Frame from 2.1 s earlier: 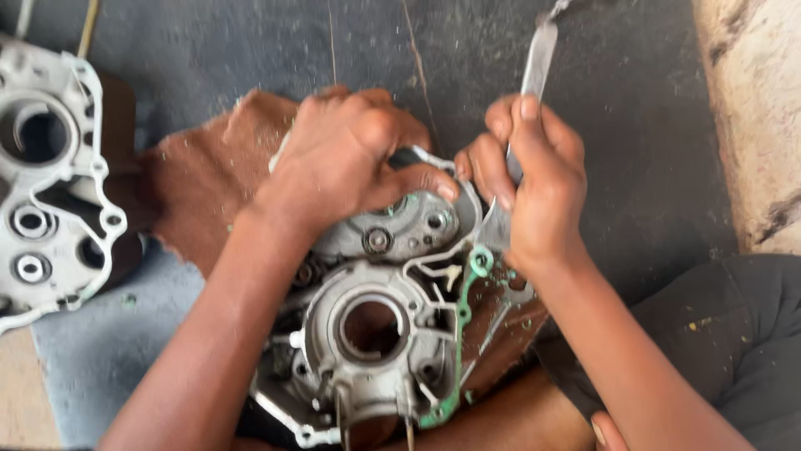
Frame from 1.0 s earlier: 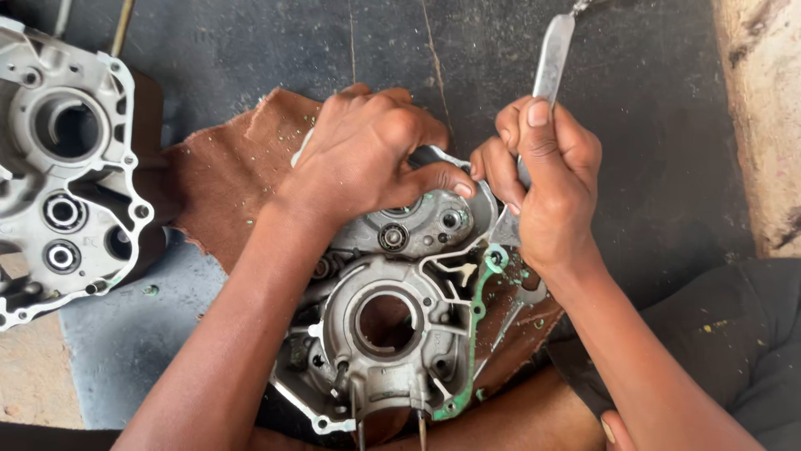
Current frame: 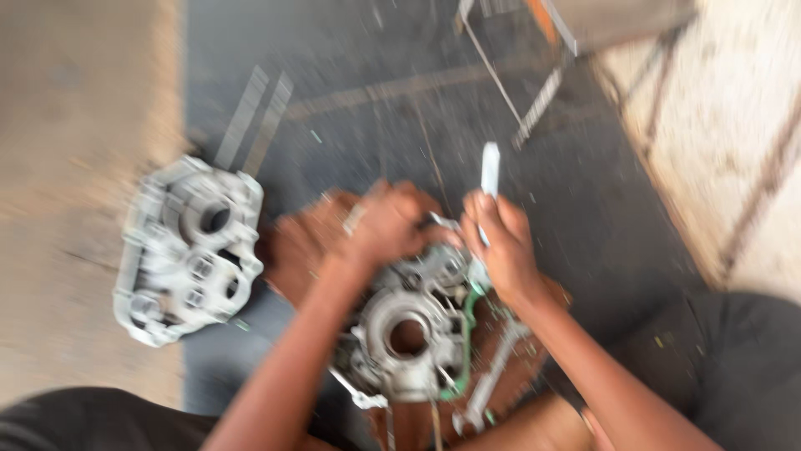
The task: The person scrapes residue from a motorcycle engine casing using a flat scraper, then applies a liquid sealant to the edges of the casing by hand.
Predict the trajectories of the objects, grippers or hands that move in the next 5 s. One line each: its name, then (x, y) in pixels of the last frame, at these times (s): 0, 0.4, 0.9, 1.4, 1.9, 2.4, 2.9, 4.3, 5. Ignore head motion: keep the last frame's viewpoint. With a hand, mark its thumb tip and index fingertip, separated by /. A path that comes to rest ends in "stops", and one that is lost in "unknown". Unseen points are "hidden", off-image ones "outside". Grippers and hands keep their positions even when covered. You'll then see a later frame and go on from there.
flat metal scraper: (484, 215) (533, 221) (538, 235) (532, 237) (520, 242) (499, 224) (506, 233) (506, 231) (480, 230)
small green gasket scrap: (477, 286) (477, 286) (483, 292) (488, 298) (482, 292) (591, 287) hidden hidden hidden
left hand: (458, 247)/(438, 216) (500, 284)/(476, 252) (487, 311)/(487, 286) (472, 305)/(477, 293) (465, 267)/(480, 256) (571, 284)/(586, 281) (572, 289)/(588, 314) (449, 233)/(426, 199) (453, 250)/(449, 250)
right hand: (486, 194)/(478, 226) (553, 183)/(515, 214) (542, 204)/(515, 224) (532, 204)/(508, 226) (521, 209)/(497, 234) (495, 221)/(479, 239) (500, 212)/(484, 242) (506, 205)/(490, 203) (486, 201)/(468, 223)

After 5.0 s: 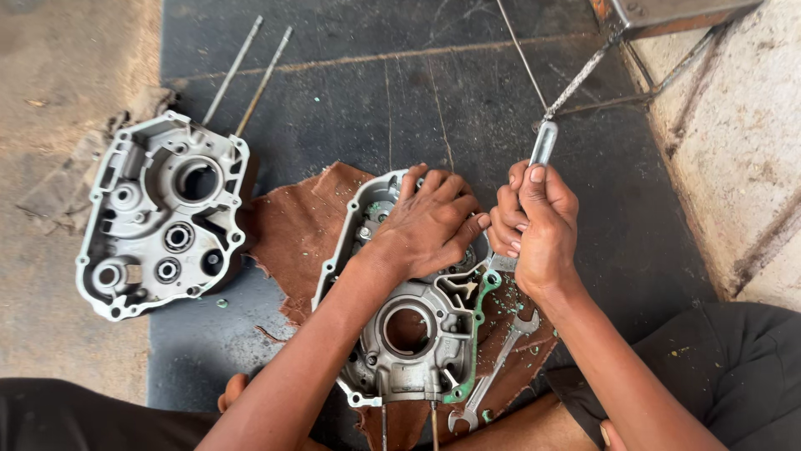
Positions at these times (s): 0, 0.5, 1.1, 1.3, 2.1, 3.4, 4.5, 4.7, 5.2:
left hand: (484, 218)/(474, 218) (479, 224)/(471, 207) (487, 217)/(467, 209) (481, 216)/(468, 198) stops
right hand: (539, 164)/(512, 189) (550, 160)/(518, 185) (576, 167)/(538, 211) (563, 168)/(532, 214) (568, 161)/(538, 211) (563, 155)/(532, 204) (533, 159)/(512, 209) (546, 154)/(520, 202) (596, 159)/(531, 208)

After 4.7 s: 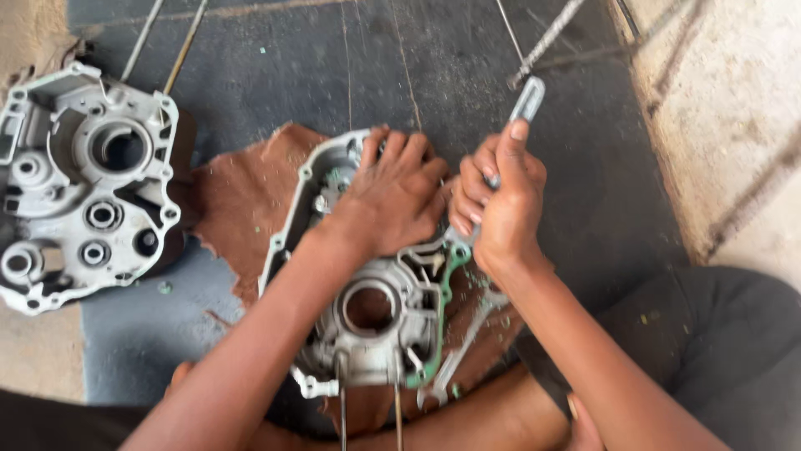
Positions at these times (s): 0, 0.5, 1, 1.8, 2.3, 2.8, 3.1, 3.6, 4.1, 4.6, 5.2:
flat metal scraper: (497, 168) (509, 178) (505, 178) (494, 181) (498, 177) (501, 177) (495, 170) (477, 191) (566, 196) (514, 180) (512, 175)
right hand: (524, 118)/(494, 174) (579, 124)/(506, 181) (562, 122)/(509, 186) (517, 117)/(493, 182) (521, 127)/(495, 192) (526, 125)/(499, 186) (522, 121)/(500, 187) (497, 148)/(477, 212) (612, 131)/(567, 199) (548, 127)/(510, 187) (534, 139)/(502, 195)

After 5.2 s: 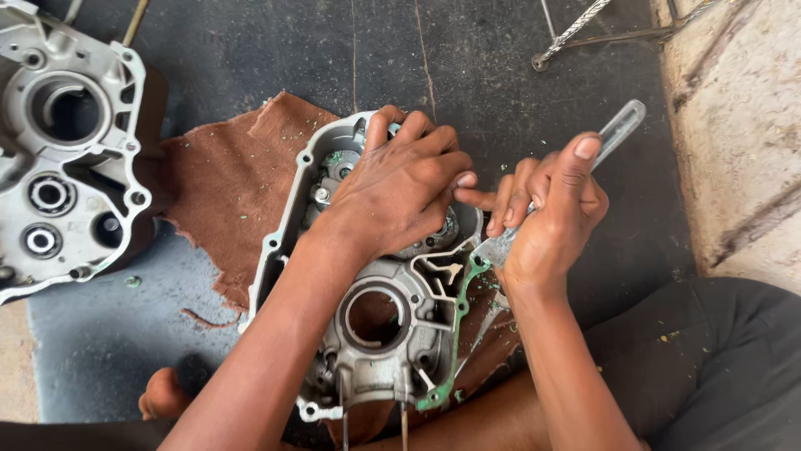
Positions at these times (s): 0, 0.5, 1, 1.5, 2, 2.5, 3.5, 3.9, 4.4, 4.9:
flat metal scraper: (561, 184) (570, 194) (556, 216) (569, 184) (545, 160) (558, 169) (577, 196) (566, 189) (559, 176) (556, 178)
left hand: (449, 182)/(462, 179) (455, 178)/(464, 179) (457, 177)/(459, 181) (453, 176)/(462, 180) (466, 189)/(463, 188) (467, 183)/(465, 184) (480, 177)/(469, 192) stops
right hand: (598, 146)/(542, 204) (620, 160)/(552, 212) (618, 178)/(541, 228) (622, 142)/(552, 207) (574, 126)/(525, 196) (584, 147)/(530, 212) (628, 163)/(550, 218) (617, 147)/(553, 203) (590, 150)/(530, 213) (603, 136)/(548, 195)

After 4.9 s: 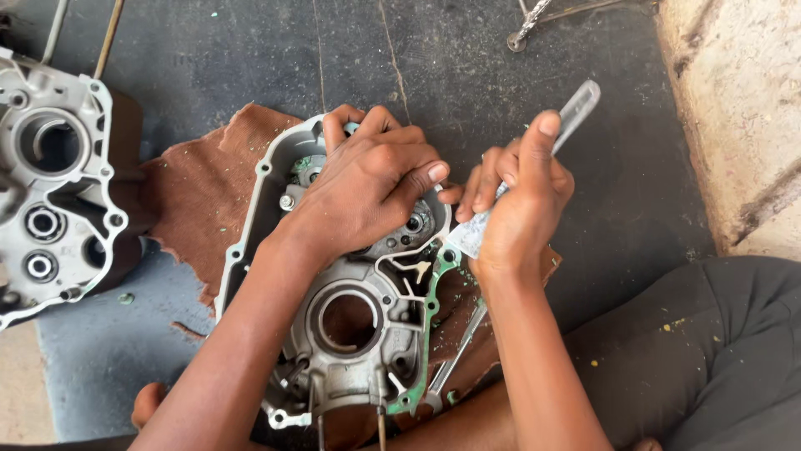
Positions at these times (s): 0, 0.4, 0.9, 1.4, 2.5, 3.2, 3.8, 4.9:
flat metal scraper: (527, 169) (519, 160) (536, 186) (526, 166) (518, 179) (532, 157) (515, 156) (460, 157)
left hand: (443, 175)/(435, 186) (439, 176)/(434, 187) (439, 166)/(433, 177) (445, 175)/(434, 187) (437, 168)/(432, 178) (440, 167)/(434, 178) (444, 166)/(431, 178) (424, 166)/(415, 182)
right hand: (571, 120)/(522, 187) (546, 127)/(503, 198) (567, 146)/(507, 210) (567, 119)/(513, 188) (555, 130)/(506, 196) (591, 123)/(517, 119) (533, 122)/(602, 72) (460, 124)/(487, 44)

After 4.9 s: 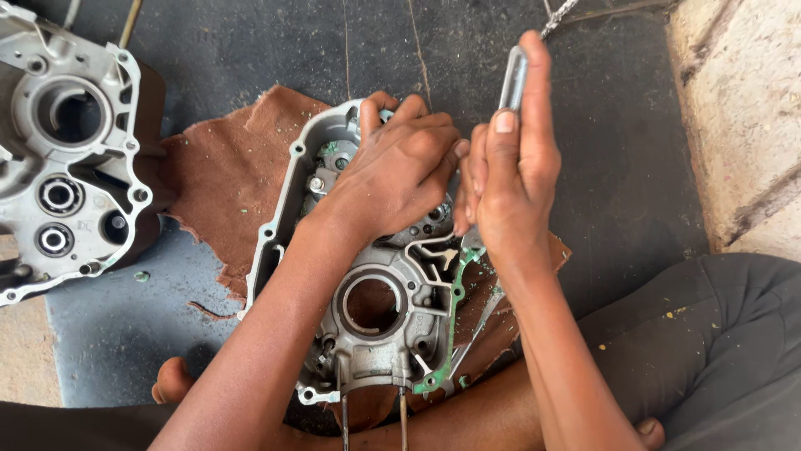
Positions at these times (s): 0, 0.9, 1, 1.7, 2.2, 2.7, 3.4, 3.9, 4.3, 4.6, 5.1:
flat metal scraper: (497, 148) (534, 145) (513, 149) (519, 141) (521, 153) (521, 137) (496, 141) (475, 147) (479, 148) (540, 168) (562, 194)
left hand: (453, 157)/(443, 172) (458, 149)/(445, 167) (460, 148)/(444, 167) (459, 148)/(447, 165) (461, 146)/(449, 164) (458, 147)/(448, 166) (457, 147)/(453, 166) (452, 158)/(452, 164) (450, 161)/(448, 171) (462, 145)/(449, 168) (469, 143)/(457, 164)
right hand: (503, 115)/(531, 41) (549, 107)/(603, 53) (535, 113)/(585, 54) (523, 106)/(576, 38) (542, 112)/(583, 58) (519, 103)/(573, 34) (481, 110)/(515, 30) (453, 118)/(475, 45) (450, 117)/(478, 34) (546, 128)/(600, 69) (595, 163)/(616, 128)

